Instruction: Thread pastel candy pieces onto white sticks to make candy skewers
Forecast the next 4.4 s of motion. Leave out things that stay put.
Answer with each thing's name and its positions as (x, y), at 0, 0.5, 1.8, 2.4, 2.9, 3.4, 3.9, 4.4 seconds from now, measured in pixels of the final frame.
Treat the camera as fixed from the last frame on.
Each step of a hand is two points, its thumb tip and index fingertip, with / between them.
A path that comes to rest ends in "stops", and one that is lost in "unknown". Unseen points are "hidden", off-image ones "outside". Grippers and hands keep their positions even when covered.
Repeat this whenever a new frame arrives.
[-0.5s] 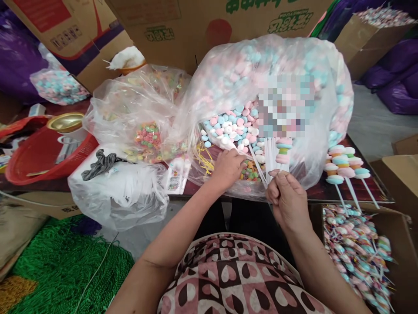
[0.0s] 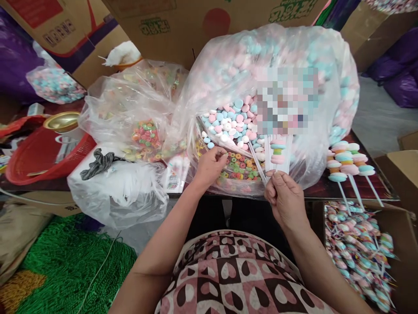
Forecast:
white stick skewer with pink, blue and white candies: (278, 157) (273, 158) (238, 176) (239, 177) (239, 176) (265, 161) (256, 167) (243, 176)
blue and pink macaron candy: (278, 145) (273, 147) (233, 167) (233, 169) (235, 168) (262, 151) (251, 159) (237, 167)
left hand: (226, 155)/(229, 155) (227, 160)/(228, 159) (229, 154)/(228, 154) (226, 153)/(229, 154) (231, 160)/(234, 158) (232, 160)/(236, 156) (233, 161)/(231, 161) (232, 154)/(225, 155)
right hand: (273, 172)/(267, 175) (269, 174)/(262, 176) (244, 190)/(238, 194) (245, 191)/(240, 196) (244, 189)/(239, 195) (268, 176)/(263, 181) (261, 183)/(256, 189) (250, 189)/(244, 194)

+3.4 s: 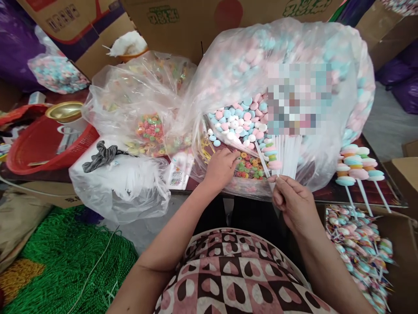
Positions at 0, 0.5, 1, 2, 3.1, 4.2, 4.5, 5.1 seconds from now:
white stick skewer with pink, blue and white candies: (273, 160) (263, 167) (249, 175) (248, 174) (266, 159) (261, 149) (257, 151) (251, 177)
blue and pink macaron candy: (270, 151) (258, 159) (243, 166) (243, 166) (265, 150) (258, 140) (254, 141) (247, 171)
white macaron candy: hidden hidden hidden hidden hidden (244, 162) (247, 165) (237, 157)
left hand: (238, 159)/(241, 155) (238, 160)/(237, 160) (239, 152)/(232, 153) (237, 158)/(237, 156) (244, 142)/(247, 140) (245, 167)/(253, 155) (248, 170)/(254, 156) (242, 157)/(240, 149)
right hand: (275, 177)/(269, 181) (268, 183)/(262, 189) (257, 189)/(249, 194) (256, 189)/(250, 194) (262, 172)/(256, 178) (255, 162)/(256, 166) (250, 166)/(250, 166) (259, 192)/(249, 192)

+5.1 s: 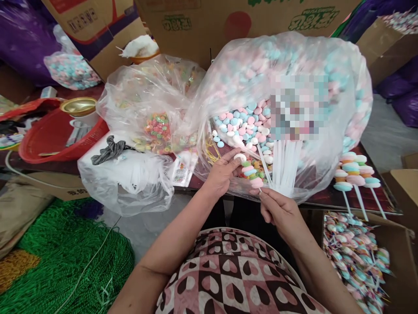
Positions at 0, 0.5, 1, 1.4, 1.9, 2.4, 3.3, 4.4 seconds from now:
white stick skewer with pink, blue and white candies: (253, 177) (255, 178) (252, 174) (247, 171) (367, 165) (375, 176) stops
white stick skewer with white and blue candies: hidden hidden hidden hidden hidden hidden (261, 156) (265, 166)
blue and pink macaron candy: (249, 171) (251, 172) (249, 170) (248, 166) (372, 155) (378, 171) stops
white macaron candy: (240, 158) (243, 160) (243, 160) (244, 158) (371, 136) (383, 162) stops
left hand: (245, 157)/(243, 150) (244, 163)/(250, 154) (240, 161)/(248, 157) (242, 158)/(247, 152) (241, 154)/(236, 137) (234, 156)/(236, 150) (234, 164)/(243, 159) (236, 152)/(241, 152)
right hand: (260, 191)/(250, 192) (262, 190)/(253, 192) (253, 186)/(245, 190) (247, 182)/(247, 195) (361, 185)/(342, 183) (380, 186)/(374, 184) (266, 160)/(267, 161) (258, 168)/(253, 173)

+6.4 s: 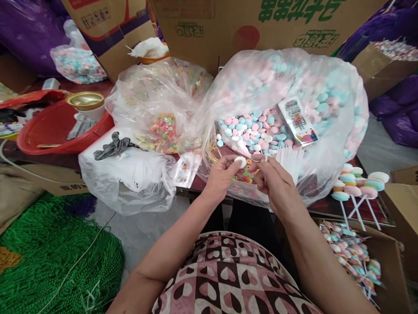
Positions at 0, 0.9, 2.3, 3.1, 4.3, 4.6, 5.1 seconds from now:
white stick skewer with white and blue candies: hidden (253, 181) (274, 171) (254, 177) stops
left hand: (245, 159)/(240, 159) (245, 168)/(247, 162) (243, 162)/(244, 159) (248, 158)/(243, 157) (246, 160)/(239, 161) (245, 160)/(240, 157) (247, 164)/(246, 163)

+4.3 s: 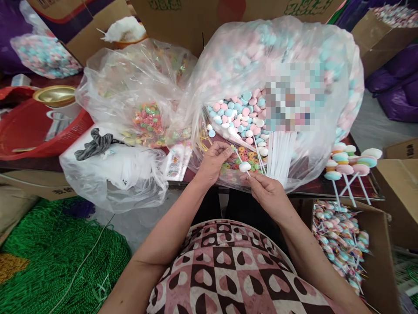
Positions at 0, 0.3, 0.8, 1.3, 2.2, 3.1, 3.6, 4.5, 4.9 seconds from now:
white stick skewer with white and blue candies: (244, 167) (244, 167) (243, 167) (258, 156) (261, 150) (241, 145) (248, 141) (254, 142) (252, 142)
blue and white macaron candy: hidden hidden hidden hidden (216, 143) (234, 159) (228, 154) (237, 153) (239, 155)
left hand: (236, 147)/(229, 149) (234, 148)/(229, 145) (236, 152)/(236, 151) (235, 149)/(241, 143) (218, 141)/(222, 137) (231, 157)/(236, 154) (230, 153)/(225, 150) (236, 150)/(234, 149) (238, 152)/(235, 153)
right hand: (247, 177)/(240, 181) (247, 178)/(240, 181) (246, 176)/(239, 180) (255, 164)/(250, 169) (256, 158)/(253, 165) (241, 156)/(237, 157) (239, 153)/(241, 156) (240, 155)/(245, 156) (238, 156)/(239, 152)

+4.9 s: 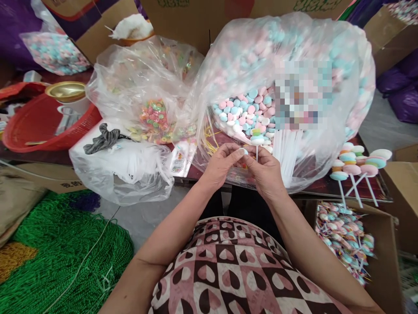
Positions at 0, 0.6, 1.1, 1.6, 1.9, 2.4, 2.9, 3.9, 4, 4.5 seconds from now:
white stick skewer with white and blue candies: (257, 140) (254, 140) (252, 164) (251, 169) (249, 168) (248, 162) (249, 158) (280, 144) stops
blue and white macaron candy: (244, 152) (245, 150) (235, 149) (237, 150) (239, 150) (246, 152) (243, 148) (279, 133) stops
left hand: (244, 149)/(240, 150) (246, 153)/(247, 150) (238, 146)/(234, 145) (241, 149)/(237, 144) (242, 152)/(241, 146) (246, 154)/(251, 151) (248, 135)/(253, 140) (244, 161)/(244, 161) (243, 160)/(243, 160) (249, 159)/(248, 161)
right hand: (243, 152)/(244, 149) (244, 153)/(245, 156) (255, 175)/(245, 172) (254, 179)/(244, 178) (251, 177)/(241, 178) (250, 170)/(241, 173) (255, 171)/(248, 174) (279, 157)/(272, 160) stops

